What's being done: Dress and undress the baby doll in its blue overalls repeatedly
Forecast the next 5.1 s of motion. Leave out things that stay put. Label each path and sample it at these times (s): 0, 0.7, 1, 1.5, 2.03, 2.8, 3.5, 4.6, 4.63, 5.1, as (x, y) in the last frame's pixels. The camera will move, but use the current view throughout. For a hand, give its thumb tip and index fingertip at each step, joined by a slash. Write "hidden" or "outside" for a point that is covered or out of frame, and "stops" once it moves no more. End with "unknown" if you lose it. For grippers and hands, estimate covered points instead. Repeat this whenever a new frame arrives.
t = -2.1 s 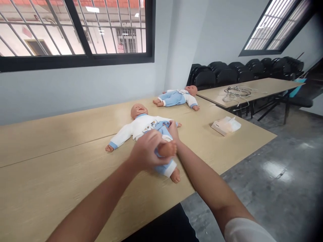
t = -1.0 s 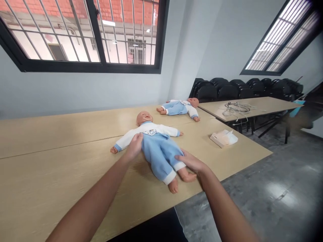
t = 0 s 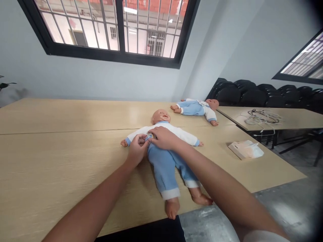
blue doll overalls: (167, 160) (169, 161) (171, 161) (171, 161) (170, 160) (169, 159) (171, 155) (161, 157) (160, 157) (159, 159)
left hand: (150, 139)/(146, 136) (157, 145)/(154, 143) (157, 146)/(155, 144) (151, 140)/(153, 146) (152, 141)/(151, 145) (150, 160)/(150, 159) (154, 160)/(152, 158) (141, 149)/(140, 147) (140, 151)/(139, 148) (179, 237)/(186, 226)
right hand: (151, 138)/(148, 133) (165, 138)/(152, 131) (163, 130)/(157, 132) (168, 140)/(160, 135) (144, 130)/(139, 127) (164, 198)/(164, 192) (173, 196)/(177, 183) (139, 212)/(148, 194) (136, 211)/(146, 193) (191, 184)/(185, 187)

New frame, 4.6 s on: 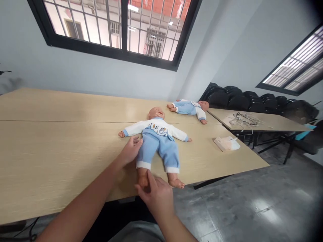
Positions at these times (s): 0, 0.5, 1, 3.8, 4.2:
blue doll overalls: (158, 145) (158, 144) (156, 146) (150, 148) (148, 147)
left hand: (141, 139)/(140, 137) (172, 196)/(177, 188) (166, 185)/(167, 178) (116, 167)/(121, 159) (106, 165)/(114, 156)
right hand: (138, 183)/(146, 171) (182, 162)/(177, 165) (168, 150)/(165, 148) (164, 152)/(164, 152) (170, 144)/(171, 147)

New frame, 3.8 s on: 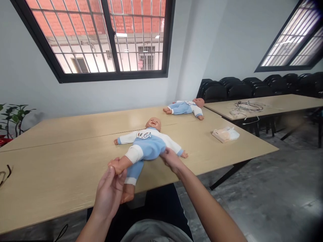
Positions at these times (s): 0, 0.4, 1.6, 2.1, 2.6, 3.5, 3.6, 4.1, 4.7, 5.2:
blue doll overalls: (146, 149) (143, 148) (149, 147) (149, 147) (149, 147) (149, 145) (149, 145) (149, 145) (152, 145) (154, 148)
left hand: (114, 166)/(117, 159) (106, 166)/(111, 158) unknown
right hand: (159, 152)/(159, 151) (161, 143)/(164, 146) unknown

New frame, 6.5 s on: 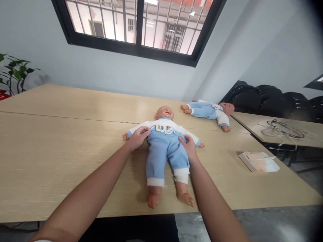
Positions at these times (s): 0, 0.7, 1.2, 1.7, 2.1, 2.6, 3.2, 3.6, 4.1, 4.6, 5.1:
baby doll in white shirt: (165, 137) (162, 137) (163, 138) (164, 138) (163, 136) (162, 136) (160, 135) (163, 135) (164, 138) (157, 139) (159, 139)
blue doll overalls: (167, 149) (165, 149) (165, 151) (168, 151) (168, 149) (164, 148) (165, 150) (165, 148) (165, 150) (158, 153) (160, 153)
left hand: (152, 130)/(150, 131) (150, 130)/(148, 129) (152, 135)/(151, 138) (153, 132)/(151, 138) (150, 129)/(150, 129) (148, 131)/(147, 129) (148, 133)/(149, 130) (146, 132)/(146, 131) (144, 129)/(144, 128) (141, 129)/(141, 128) (144, 129)/(143, 126)
right hand: (179, 136)/(181, 136) (153, 129)/(152, 127) (159, 123)/(157, 119) (161, 121)/(160, 120) (160, 127)/(156, 125) (154, 118)/(155, 120) (139, 125)/(135, 122) (152, 120)/(143, 116) (162, 124)/(154, 125) (145, 133)/(148, 128) (155, 126)/(154, 125)

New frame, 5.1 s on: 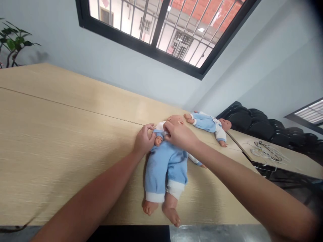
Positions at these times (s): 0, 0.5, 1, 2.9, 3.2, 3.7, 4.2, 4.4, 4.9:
blue doll overalls: (167, 161) (166, 160) (167, 161) (167, 161) (165, 160) (163, 156) (162, 158) (162, 158) (161, 154)
left hand: (153, 133)/(153, 130) (152, 131)/(152, 128) (153, 132)/(152, 130) (142, 138)/(138, 141) (144, 129)/(140, 138) (144, 129)/(138, 136) (144, 127)/(139, 134) (145, 128)/(140, 135) (141, 125)/(136, 127)
right hand: (167, 132)/(165, 132) (163, 123)/(166, 132) (155, 132)/(162, 134) (169, 121)/(175, 123) (164, 125)/(168, 125) (163, 121)/(163, 123) unknown

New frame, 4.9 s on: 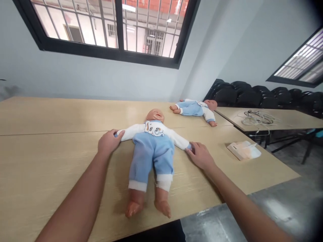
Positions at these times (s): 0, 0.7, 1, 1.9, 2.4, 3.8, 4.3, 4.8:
blue doll overalls: (152, 153) (152, 157) (150, 158) (148, 159) (150, 156) stops
left hand: (124, 131)/(121, 134) (167, 135)/(166, 134) (164, 141)/(164, 137) (158, 129)/(163, 127) (160, 128)/(161, 126) (161, 124)/(164, 123) (162, 129)/(163, 124) (165, 130)/(164, 131)
right hand: (187, 148)/(189, 144) (193, 146)/(197, 137) (183, 127)/(189, 123) (179, 129)/(182, 125) (180, 129)/(184, 123) (179, 130)/(184, 123) stops

